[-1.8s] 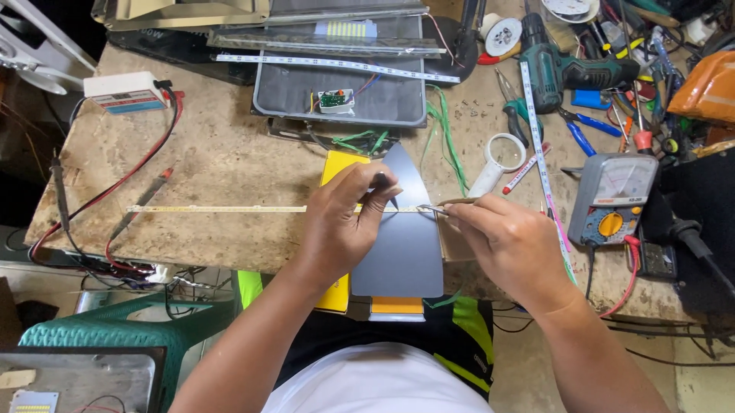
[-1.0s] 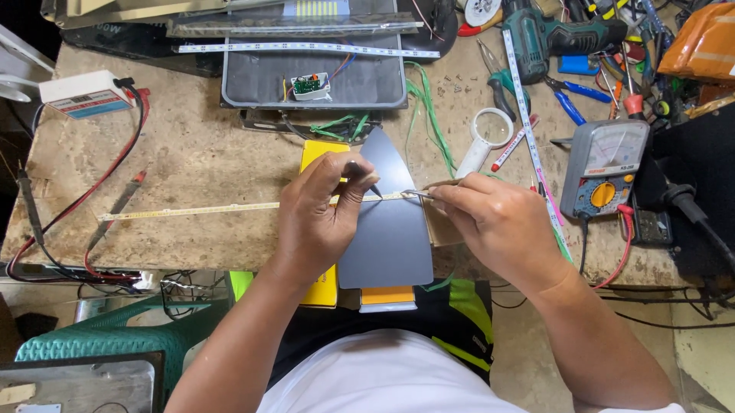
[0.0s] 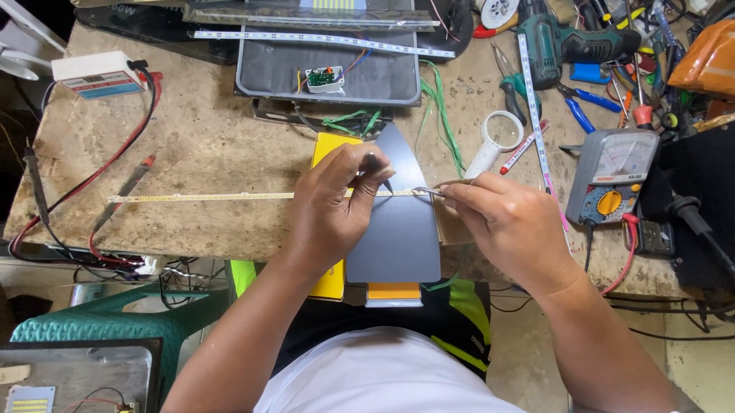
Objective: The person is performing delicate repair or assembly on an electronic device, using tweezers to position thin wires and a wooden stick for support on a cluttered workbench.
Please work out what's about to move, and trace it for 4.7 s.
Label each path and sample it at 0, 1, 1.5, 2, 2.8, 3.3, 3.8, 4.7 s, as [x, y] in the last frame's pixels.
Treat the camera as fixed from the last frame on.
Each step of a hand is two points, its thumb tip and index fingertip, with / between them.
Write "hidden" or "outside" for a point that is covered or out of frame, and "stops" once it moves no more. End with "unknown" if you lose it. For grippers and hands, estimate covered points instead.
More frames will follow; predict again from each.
silver curved tweezers: [436, 193] [439, 193] [435, 195] [426, 195] [423, 194] [431, 193] [432, 194] [557, 227]
right hand: [449, 199]/[446, 198] [451, 199]/[446, 196] [450, 203]/[441, 198] [439, 199]/[433, 195] [438, 198]/[432, 195] [442, 200]/[437, 195] [447, 200]/[442, 197] [555, 234]/[562, 233]

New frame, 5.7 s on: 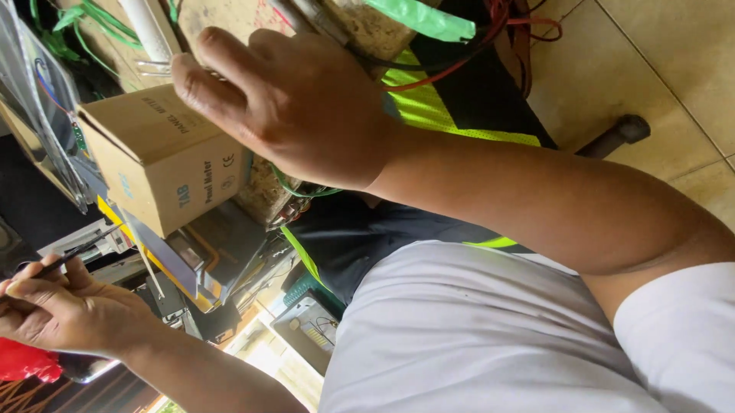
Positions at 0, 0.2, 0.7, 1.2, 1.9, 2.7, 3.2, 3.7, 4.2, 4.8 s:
black tweezers: [67, 258] [66, 259] [82, 254] [76, 260] [79, 276] [62, 264] [48, 282] [78, 260] [54, 240] [13, 287]
silver curved tweezers: [161, 69] [164, 68] [190, 62] [190, 100] [204, 94] [181, 55] [169, 42] [156, 29] [143, 16] [206, 65]
left hand: [13, 284]/[20, 282] [20, 284]/[35, 279] [33, 279]/[44, 277] [42, 276]/[48, 270] [48, 297]/[50, 289] [52, 265]/[51, 295] [26, 284]/[24, 295] [44, 277]/[51, 272] [22, 245]/[26, 257] outside
right hand: [217, 68]/[187, 64] [204, 66]/[190, 68] [227, 54]/[211, 64] [195, 105]/[205, 102] [204, 105]/[206, 96] [184, 59]/[197, 56] [249, 75]/[244, 86] [243, 56]/[243, 58] [173, 33]/[150, 18] [225, 81]/[207, 58]

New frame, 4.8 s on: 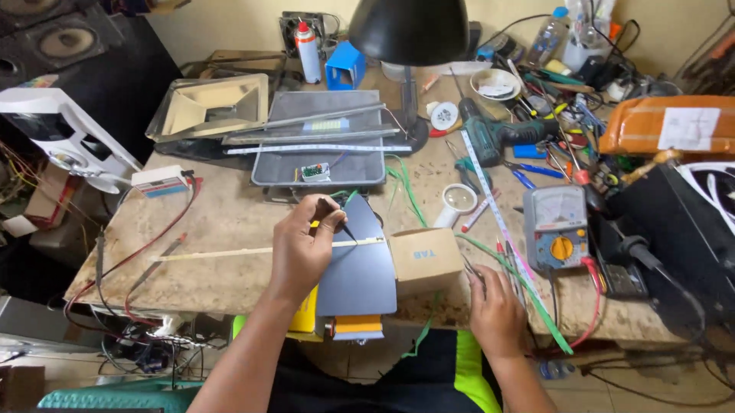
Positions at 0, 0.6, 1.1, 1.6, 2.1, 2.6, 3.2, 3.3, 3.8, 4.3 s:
silver curved tweezers: [472, 270] [494, 260] [403, 225] [378, 237] stops
right hand: [474, 280]/[473, 269] [487, 265]/[486, 253] [414, 231]/[409, 226] [390, 238]/[385, 234] [386, 237]/[377, 234] [385, 236]/[377, 234] [383, 235]/[377, 234] [383, 236]/[377, 234] [390, 236]/[385, 232] [391, 236]/[383, 234]

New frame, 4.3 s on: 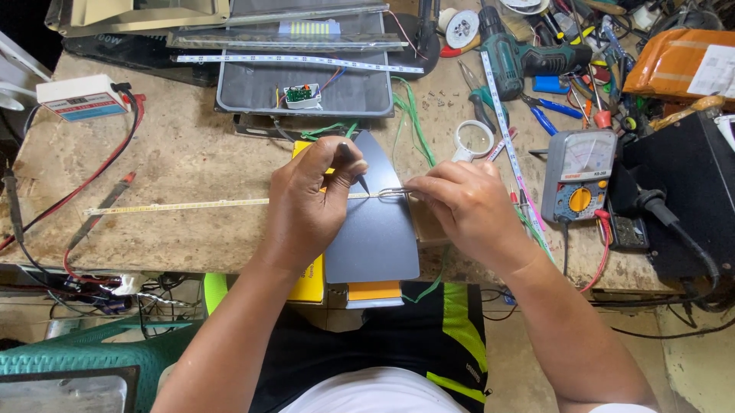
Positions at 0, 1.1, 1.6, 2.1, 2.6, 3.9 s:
black tweezers: [356, 170] [355, 170] [354, 170] [353, 169] [329, 169] [335, 170]
left hand: [359, 167]/[360, 147] [359, 167]/[360, 147] [359, 167]/[360, 147] [356, 166]/[356, 148] [330, 162]/[333, 151] [339, 163]/[336, 160]

